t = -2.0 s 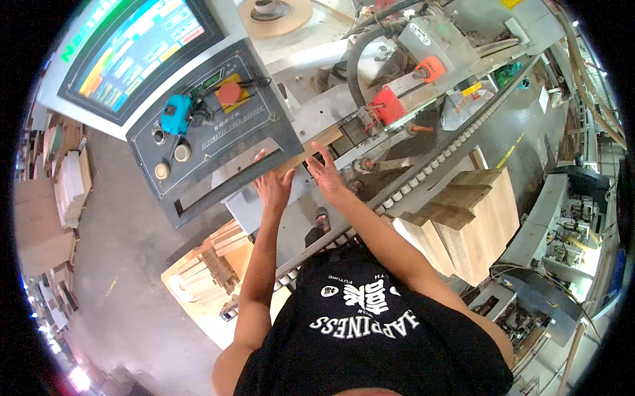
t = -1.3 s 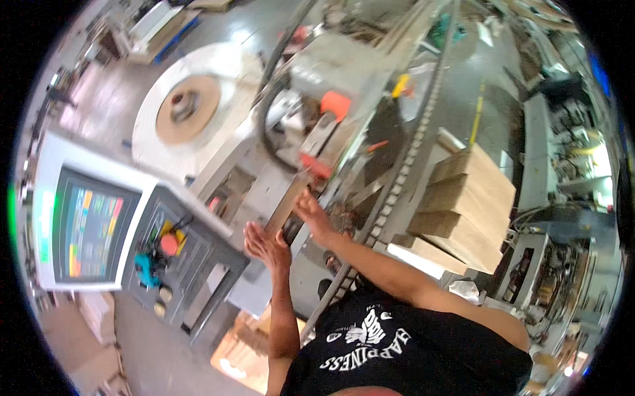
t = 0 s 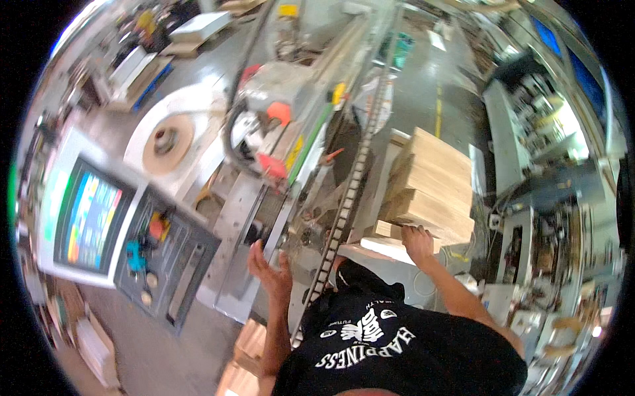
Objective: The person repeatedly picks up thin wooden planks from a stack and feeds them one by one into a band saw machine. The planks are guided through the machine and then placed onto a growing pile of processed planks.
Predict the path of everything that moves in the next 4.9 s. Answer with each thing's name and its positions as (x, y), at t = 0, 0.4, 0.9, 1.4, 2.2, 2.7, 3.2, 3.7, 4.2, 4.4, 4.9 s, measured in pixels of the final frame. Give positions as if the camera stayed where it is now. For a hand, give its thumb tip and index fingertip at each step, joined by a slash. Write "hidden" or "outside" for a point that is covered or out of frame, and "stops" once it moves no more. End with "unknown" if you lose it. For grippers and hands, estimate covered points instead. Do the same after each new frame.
thin wooden plank: (407, 235) (325, 258) (305, 265) (268, 262) (249, 224) (258, 207) hidden hidden hidden hidden hidden
thin wooden plank: hidden hidden hidden hidden hidden (400, 234) (400, 234) (406, 239) (366, 244) (338, 240) (249, 235)
left hand: (286, 254)/(262, 242) (333, 270)/(315, 251) (301, 288)/(285, 274) (270, 285)/(256, 277) (246, 265)/(225, 263) (254, 240)/(235, 231) (251, 227)/(230, 224) (243, 258)/(219, 257) (337, 256)/(325, 235) (321, 257)/(312, 238) (250, 259)/(233, 253)
right hand: (404, 244)/(406, 232) (333, 267)/(323, 250) (305, 281)/(290, 269) (301, 267)/(295, 251) (251, 253)/(247, 238) (259, 227)/(260, 215) (307, 250)/(306, 241) (398, 252)/(404, 233) (380, 256)/(384, 246) (330, 254)/(332, 242) (259, 252)/(256, 243)

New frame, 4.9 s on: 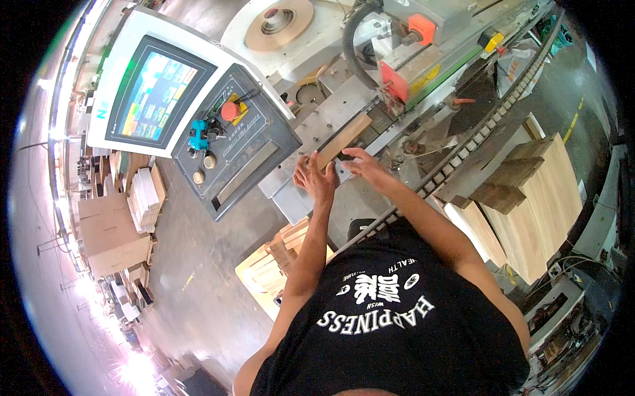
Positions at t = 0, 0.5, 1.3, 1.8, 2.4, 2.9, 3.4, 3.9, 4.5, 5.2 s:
thin wooden plank: (339, 143) (337, 141) (367, 113) hidden hidden hidden hidden hidden hidden hidden
thin wooden plank: hidden hidden (489, 228) (486, 232) (406, 165) (334, 149) (339, 138) (357, 120) hidden hidden
thin wooden plank: hidden hidden hidden hidden hidden hidden hidden (481, 227) (484, 227) (466, 207)
left hand: (331, 165)/(314, 153) (320, 172)/(295, 162) (365, 123)/(335, 109) (373, 148)/(353, 132) (372, 184)/(368, 162) (318, 179)/(302, 168) (319, 171)/(294, 157) (347, 145)/(330, 127) (371, 134)/(354, 120) (433, 196)/(427, 171)
right hand: (342, 164)/(343, 152) (333, 162)/(338, 139) (392, 165)/(395, 152) (473, 234)/(486, 222) (390, 174)/(390, 169) (330, 168)/(335, 152) (332, 161)/(331, 145) (360, 142)/(362, 129) (460, 222)/(472, 205) (465, 198)/(470, 185)

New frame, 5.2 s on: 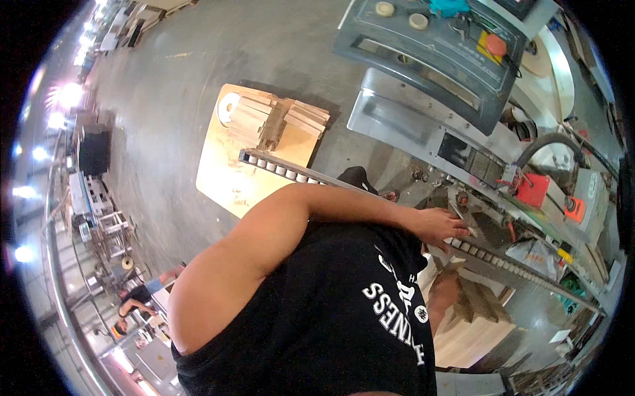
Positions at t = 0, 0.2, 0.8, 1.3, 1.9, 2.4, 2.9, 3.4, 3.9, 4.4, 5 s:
thin wooden plank: (443, 277) (460, 231) (437, 140) (456, 136) (486, 154) (499, 168) hidden hidden hidden hidden hidden
thin wooden plank: hidden hidden hidden hidden hidden (443, 303) (426, 298) (456, 280) (467, 160) (482, 155) (503, 170)
left hand: (448, 249)/(464, 234) (462, 221)/(453, 218) (386, 124)/(398, 134) (401, 126)/(405, 109) (430, 135)/(442, 129) (477, 158)/(484, 149) (451, 152)/(463, 128) (433, 242)/(455, 242) (411, 138)/(419, 127) (417, 128)/(426, 119) (442, 139)/(458, 138)
right hand: (446, 270)/(456, 268) (453, 240)/(466, 234) (429, 177)/(438, 168) (448, 147)/(449, 136) (477, 166)/(476, 154) (474, 199)/(475, 199) (415, 281)/(428, 287) (438, 252)/(438, 254) (435, 176)/(451, 169) (444, 141)/(451, 133) (471, 159)/(473, 153)

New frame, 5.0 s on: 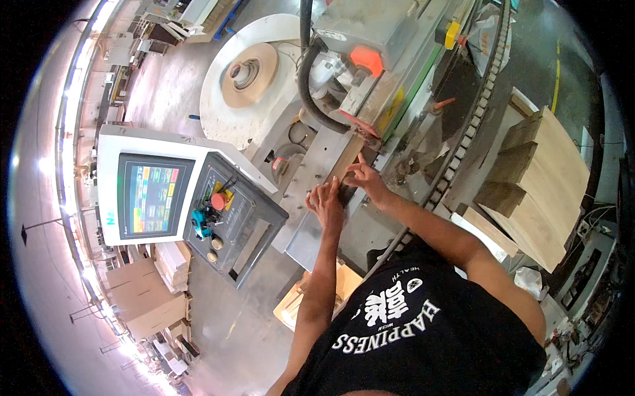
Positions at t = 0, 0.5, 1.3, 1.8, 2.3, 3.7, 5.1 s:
thin wooden plank: (346, 159) (360, 149) hidden hidden hidden hidden hidden
thin wooden plank: hidden (490, 230) (483, 230) (383, 197) (326, 193) hidden hidden
thin wooden plank: hidden hidden hidden hidden hidden (490, 231) (338, 192)
left hand: (335, 193)/(335, 178) (347, 164)/(343, 153) (431, 229)/(432, 205) (359, 220)/(353, 206) (320, 217)/(305, 211) (343, 178)/(328, 168) (332, 223)/(315, 217)
right hand: (346, 179)/(346, 168) (410, 212)/(413, 201) (476, 227)/(478, 212) (391, 219)/(391, 195) (321, 212)/(329, 187) (453, 230)/(461, 214) (354, 217)/(355, 198)

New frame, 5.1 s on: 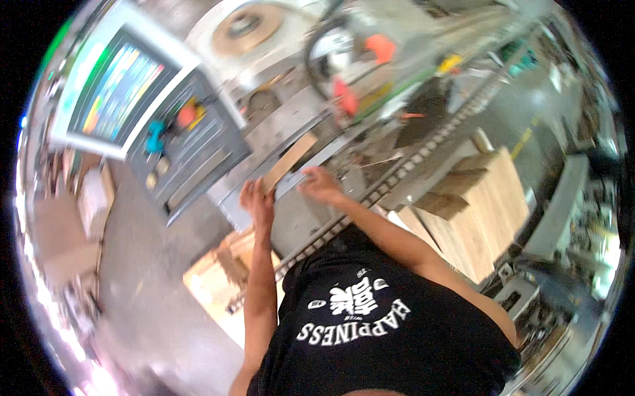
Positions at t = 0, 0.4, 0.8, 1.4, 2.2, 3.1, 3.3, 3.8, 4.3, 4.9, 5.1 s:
thin wooden plank: (288, 162) (283, 156) (294, 146) (322, 127) hidden hidden hidden hidden hidden hidden hidden
thin wooden plank: hidden hidden hidden hidden (419, 234) (375, 215) (323, 186) (294, 150) (278, 160) (313, 134) (325, 123)
left hand: (273, 191)/(259, 180) (263, 184)/(252, 176) (267, 179)/(267, 168) (299, 155)/(303, 138) (289, 201)/(283, 188) (346, 218)/(351, 198) (301, 201)/(297, 184) (284, 166)/(267, 155) (261, 185)/(245, 173) (292, 160)/(299, 147) (308, 145)/(313, 131)
right hand: (297, 189)/(303, 172) (277, 173)/(285, 159) (300, 151)/(302, 149) (331, 125)/(332, 122) (409, 243)/(421, 235) (354, 216)/(360, 201) (328, 210)/(335, 188) (297, 164)/(299, 154) (292, 158)/(293, 153) (333, 130)/(335, 125) (332, 138)/(333, 131)

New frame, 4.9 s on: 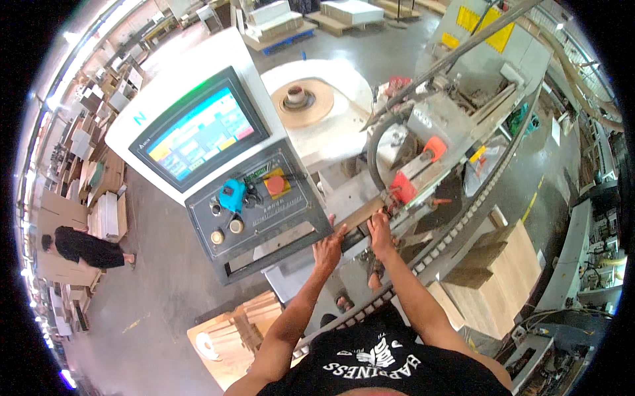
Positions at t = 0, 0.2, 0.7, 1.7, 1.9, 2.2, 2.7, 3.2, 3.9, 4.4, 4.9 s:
thin wooden plank: (359, 216) (372, 207) hidden hidden hidden hidden hidden hidden hidden hidden hidden
thin wooden plank: hidden hidden (448, 305) (431, 305) (432, 309) (410, 292) (344, 238) (333, 233) (365, 209) hidden hidden
left hand: (339, 238)/(346, 227) (355, 226)/(360, 213) (342, 246)/(343, 237) (392, 294)/(397, 280) (395, 314)/(404, 290) (392, 299)/(396, 281) (326, 261)/(317, 247) (311, 257)/(297, 240) (349, 229)/(353, 214) (355, 226)/(350, 218) (364, 287)/(364, 277)
right hand: (378, 213)/(377, 208) (375, 221)/(375, 214) (422, 304)/(434, 292) (421, 310)/(429, 299) (422, 315)/(432, 301) (404, 304)/(414, 287) (355, 263)/(356, 252) (341, 236)/(337, 225) (362, 229)/(362, 220) (419, 296)/(430, 285) (445, 303)/(449, 293)

